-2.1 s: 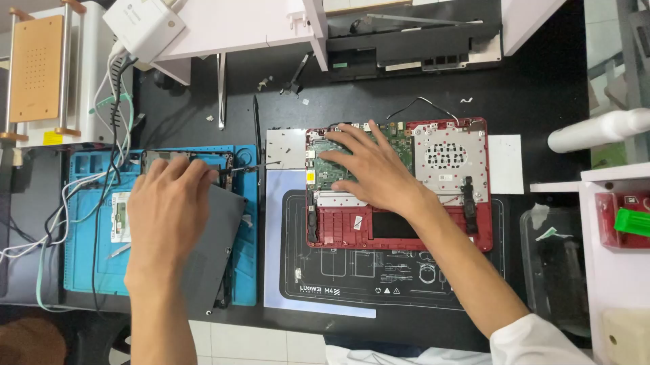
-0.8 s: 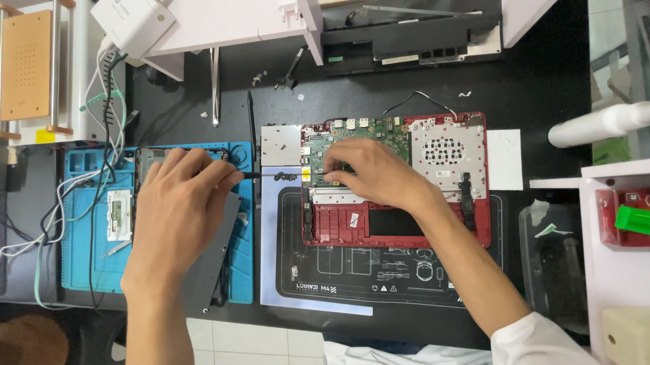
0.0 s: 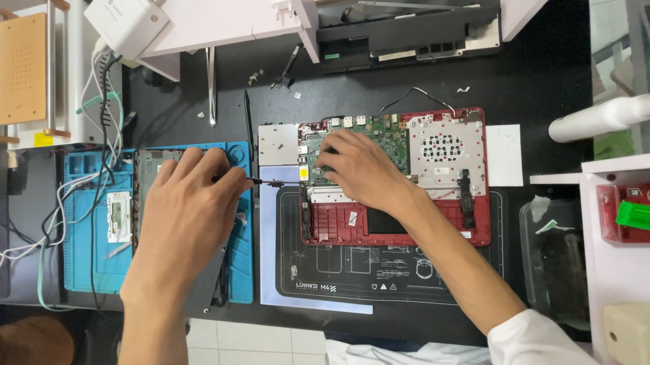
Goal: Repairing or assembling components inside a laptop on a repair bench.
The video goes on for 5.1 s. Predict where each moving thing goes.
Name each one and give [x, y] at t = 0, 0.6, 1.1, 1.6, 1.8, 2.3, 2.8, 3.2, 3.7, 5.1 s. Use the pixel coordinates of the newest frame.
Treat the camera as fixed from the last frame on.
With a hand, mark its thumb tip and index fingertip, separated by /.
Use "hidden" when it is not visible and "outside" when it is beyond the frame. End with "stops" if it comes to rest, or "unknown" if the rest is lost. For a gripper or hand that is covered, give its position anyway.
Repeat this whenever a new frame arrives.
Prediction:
black-handled precision screwdriver: [261, 181] [282, 181] [283, 185] [285, 182] [283, 184] [289, 182] [268, 181] [253, 186] [223, 189] [357, 129]
left hand: [244, 189]/[237, 183] [257, 204]/[266, 184] [253, 205]/[257, 185] [249, 206]/[255, 185] [276, 197]/[252, 180] [263, 207]/[276, 182] [250, 191]/[247, 174] [237, 191]/[219, 190] [203, 192]/[183, 199] [327, 138]/[318, 126]
right hand: [327, 179]/[323, 168] [325, 179]/[321, 166] [327, 179]/[322, 167] [326, 177]/[324, 166] [326, 178]/[323, 167] [326, 178]/[322, 166] [318, 189]/[313, 172] [307, 193]/[306, 184] [298, 189]/[292, 174] [470, 103]/[478, 95]

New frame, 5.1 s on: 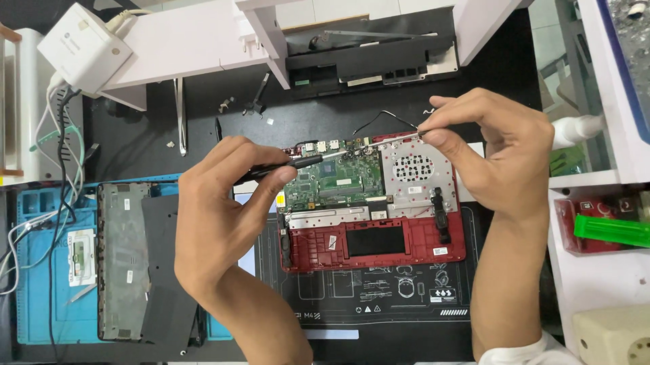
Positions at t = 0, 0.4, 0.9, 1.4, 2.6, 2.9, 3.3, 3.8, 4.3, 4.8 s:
black-handled precision screwdriver: [321, 158] [319, 156] [324, 159] [325, 157] [324, 151] [324, 151] [323, 151] [324, 152] [289, 150] [289, 156]
left hand: [293, 169]/[283, 158] [291, 169]/[278, 155] [294, 171]/[284, 156] [294, 168]/[284, 156] [295, 162]/[286, 149] [296, 162]/[287, 149] [294, 163]/[285, 150] [297, 163]/[288, 152] [257, 162]/[246, 156] [253, 165]/[244, 159]
right hand: [424, 130]/[431, 123] [423, 132]/[430, 122] [368, 161]/[375, 145] [378, 161]/[381, 139] [381, 143]/[379, 130] [382, 142]/[378, 130] [385, 147]/[380, 128] [378, 140]/[379, 134] [431, 95]/[421, 119] [402, 115]/[402, 110]

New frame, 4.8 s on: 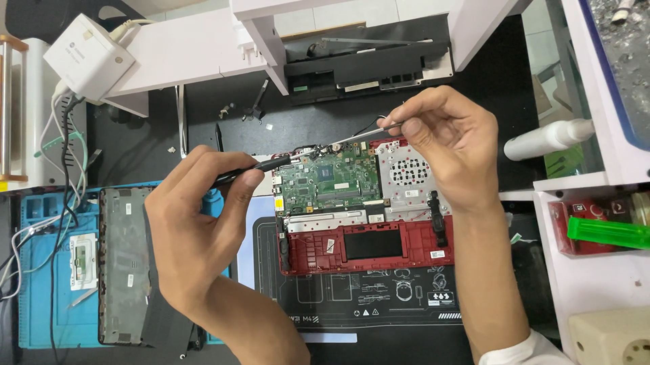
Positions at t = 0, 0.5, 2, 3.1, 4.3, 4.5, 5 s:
black-handled precision screwdriver: [290, 159] [292, 156] [289, 161] [228, 225] [249, 221] stops
left hand: [256, 169]/[247, 162] [259, 169]/[247, 164] [254, 170]/[246, 164] [217, 228]/[212, 226] [226, 236]/[241, 211] [226, 238]/[240, 215] [238, 227]/[235, 216]
right hand: [401, 120]/[400, 115] [402, 113]/[400, 107] [393, 126]/[402, 116] [296, 217]/[289, 193] stops

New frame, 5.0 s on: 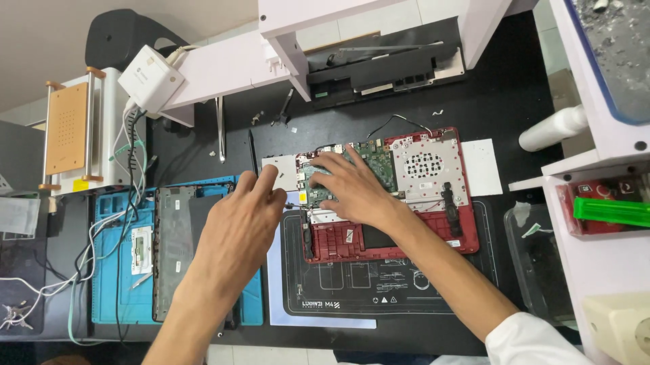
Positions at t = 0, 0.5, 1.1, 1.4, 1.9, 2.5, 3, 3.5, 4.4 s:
black-handled precision screwdriver: [284, 205] [290, 203] [280, 152] [324, 137] [343, 145] [354, 147] [353, 149] [357, 150] [360, 148]
left hand: [272, 212]/[270, 202] [272, 212]/[272, 199] [261, 150]/[252, 151] [303, 136]/[296, 137] [318, 153]/[317, 148] [322, 147]/[320, 149] [317, 146]/[316, 154] [320, 146]/[321, 157] [325, 147]/[318, 160]
right hand: [323, 209]/[316, 188] [325, 208]/[318, 186] [339, 172]/[333, 139] [398, 133]/[398, 121] [423, 121]/[430, 118] [403, 149]/[402, 133] [406, 145]/[404, 135] [404, 145]/[412, 132] [409, 133]/[417, 126]

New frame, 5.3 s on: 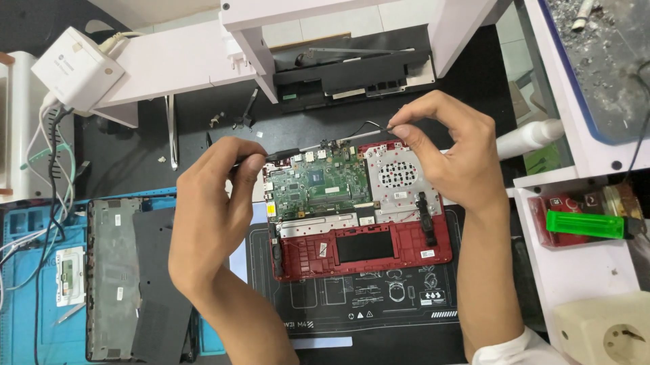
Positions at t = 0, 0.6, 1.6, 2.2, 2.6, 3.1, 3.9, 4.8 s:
black-handled precision screwdriver: [299, 151] [291, 153] [290, 159] [292, 163] [294, 164] [292, 161] [284, 164] [289, 171]
left hand: [261, 155]/[257, 154] [247, 157]/[246, 155] [256, 164]/[247, 163] [255, 161]/[252, 169] [257, 162]/[256, 172] [260, 166]/[251, 166] [250, 166]/[239, 159] [257, 174]/[244, 169]
right hand: [397, 126]/[403, 121] [397, 132]/[401, 123] [395, 134]/[400, 125] [397, 129]/[403, 129] [397, 129]/[405, 127] [395, 134]/[400, 129] [385, 160]/[390, 136] [390, 155]/[398, 138]

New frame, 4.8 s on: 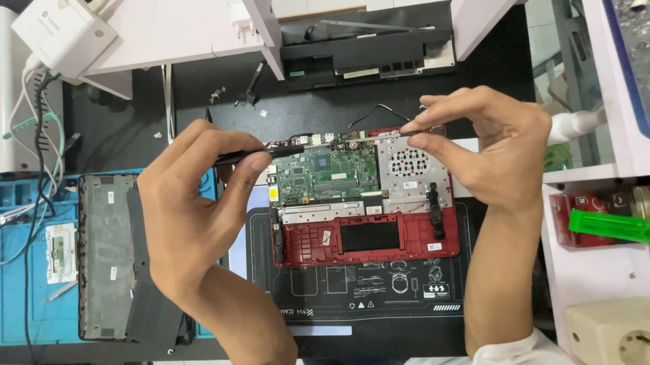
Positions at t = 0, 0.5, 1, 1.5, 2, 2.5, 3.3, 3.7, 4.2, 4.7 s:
black-handled precision screwdriver: [303, 149] [333, 180] [365, 178] [369, 175] [316, 137] [327, 141] [257, 123] [235, 147] [255, 157] [260, 154]
left hand: [265, 151]/[252, 144] [325, 182]/[311, 179] [347, 180]/[351, 170] [359, 172]/[355, 166] [284, 125]/[274, 134] [295, 125]/[281, 146] [231, 131]/[226, 137] [218, 160]/[217, 165] [246, 174]/[237, 173] [245, 159]/[235, 162]
right hand: [414, 135]/[427, 117] [376, 161]/[366, 109] [371, 170]/[362, 112] [371, 171]/[362, 113] [397, 154]/[390, 125] [435, 97]/[426, 87] [413, 126]/[413, 77] [428, 143]/[419, 112] [422, 146]/[415, 119] [395, 145]/[393, 113]

